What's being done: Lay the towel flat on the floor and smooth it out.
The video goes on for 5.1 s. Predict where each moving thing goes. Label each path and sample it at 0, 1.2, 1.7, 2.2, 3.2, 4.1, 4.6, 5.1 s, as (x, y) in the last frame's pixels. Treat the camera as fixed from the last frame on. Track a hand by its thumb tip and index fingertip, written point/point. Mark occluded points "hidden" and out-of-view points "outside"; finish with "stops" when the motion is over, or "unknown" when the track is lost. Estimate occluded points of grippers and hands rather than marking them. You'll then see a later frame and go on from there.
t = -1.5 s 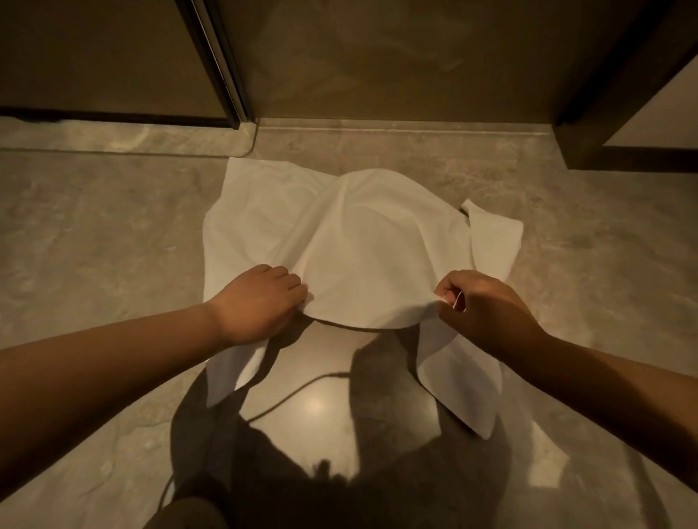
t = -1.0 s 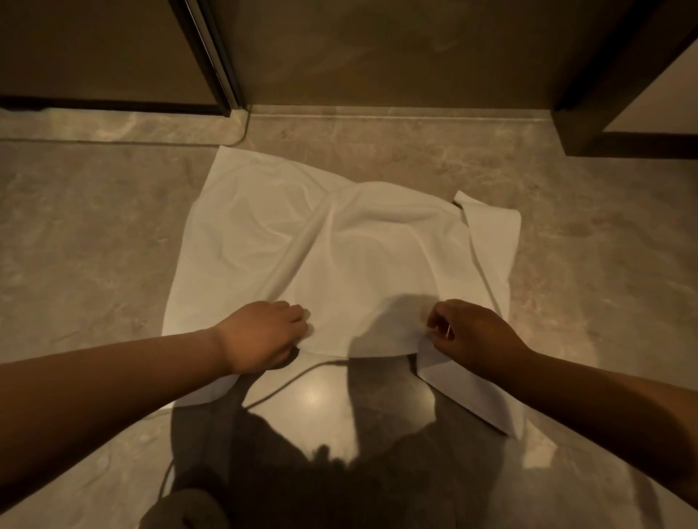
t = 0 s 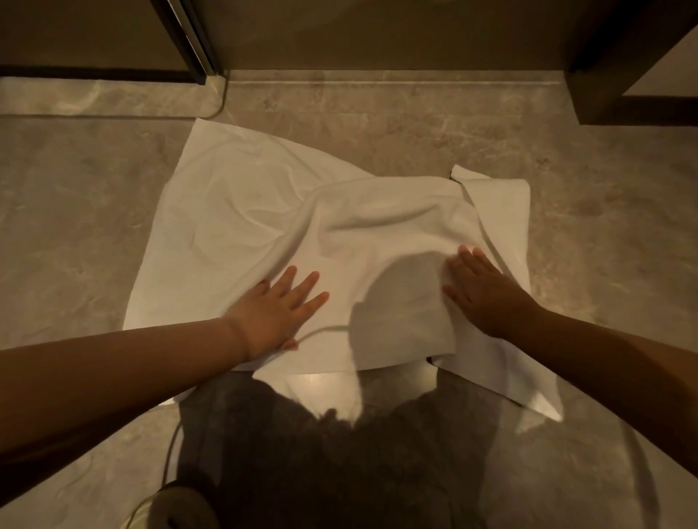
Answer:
white towel: (338, 278) (340, 297) (346, 292) (355, 291) (352, 291) (348, 288) stops
left hand: (300, 342)/(327, 289) (344, 275)/(335, 238) (394, 262)/(401, 229) (400, 281)/(405, 238) (395, 236)/(384, 206) (392, 268)/(376, 184) (386, 293)/(390, 206) (408, 260)/(388, 197)
right hand: (442, 284)/(452, 254) (448, 273)/(451, 232) (484, 232)/(481, 198) (537, 215)/(553, 184) (490, 212)/(515, 185) (505, 207)/(540, 183) (515, 205)/(538, 186) (522, 229)/(556, 201)

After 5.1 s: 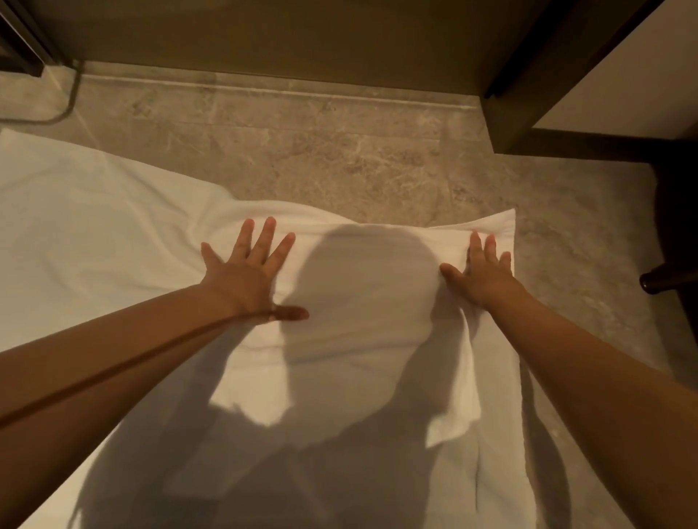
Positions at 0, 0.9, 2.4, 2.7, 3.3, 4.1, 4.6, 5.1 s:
white towel: (240, 349) (243, 343) (259, 324) (269, 307) (276, 290) (288, 299) (278, 307) (266, 290)
left hand: (311, 314)/(291, 233) (308, 279)/(287, 218) (308, 373)/(295, 289) (313, 371)/(310, 276) (328, 349)/(322, 258) (171, 316)/(163, 252) (130, 328)/(122, 258) (325, 400)/(346, 334)
right hand: (440, 266)/(473, 235) (400, 256)/(434, 223) (400, 344)/(447, 293) (407, 336)/(454, 278) (417, 318)/(462, 259) (244, 318)/(282, 251) (203, 321)/(235, 253) (366, 366)/(398, 313)

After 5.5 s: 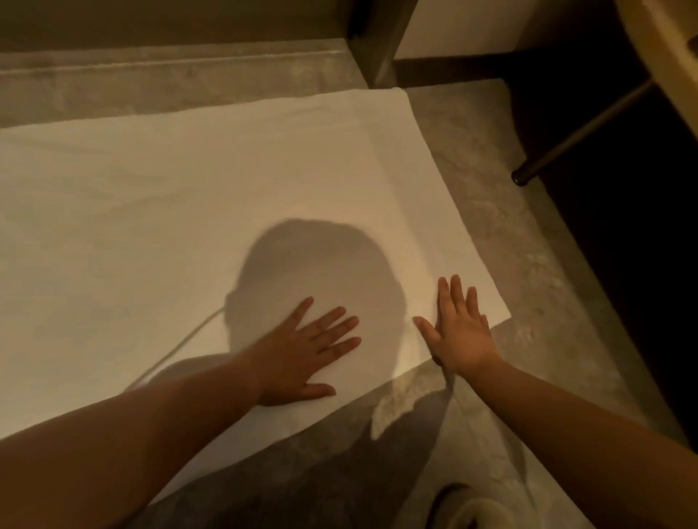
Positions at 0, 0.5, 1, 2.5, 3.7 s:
white towel: (191, 256) (183, 265) (185, 254) (205, 255) (218, 261)
left hand: (337, 384)/(359, 333) (206, 243)/(180, 201) (211, 251)/(185, 209) (212, 261)/(189, 216) (163, 323)/(152, 267)
right hand: (416, 316)/(444, 278) (247, 242)/(255, 186) (282, 157)/(294, 121) (337, 124)/(368, 90) (190, 288)/(187, 234)

